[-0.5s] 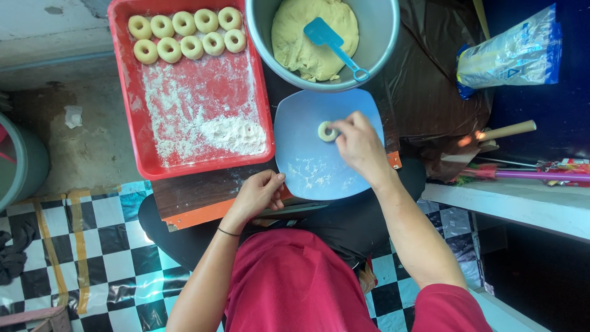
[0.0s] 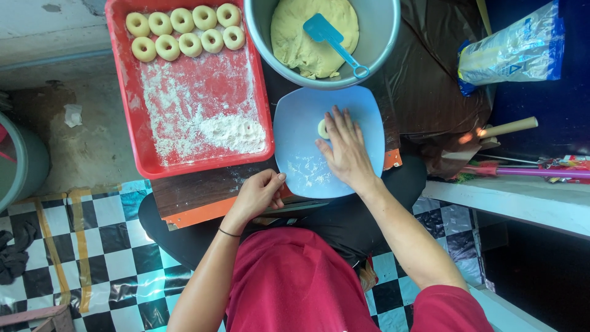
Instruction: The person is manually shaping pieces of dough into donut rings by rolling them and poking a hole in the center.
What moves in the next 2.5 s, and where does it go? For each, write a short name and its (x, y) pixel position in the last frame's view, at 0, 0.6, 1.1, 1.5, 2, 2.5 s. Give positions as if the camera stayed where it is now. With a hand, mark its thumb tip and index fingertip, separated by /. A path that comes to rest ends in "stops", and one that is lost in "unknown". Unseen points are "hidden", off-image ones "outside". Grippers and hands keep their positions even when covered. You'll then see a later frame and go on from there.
right hand: (316, 139)/(326, 115) (324, 134)/(329, 118) (320, 139)/(322, 121) (322, 137)/(323, 122) (321, 142)/(325, 134) (333, 137)/(329, 130)

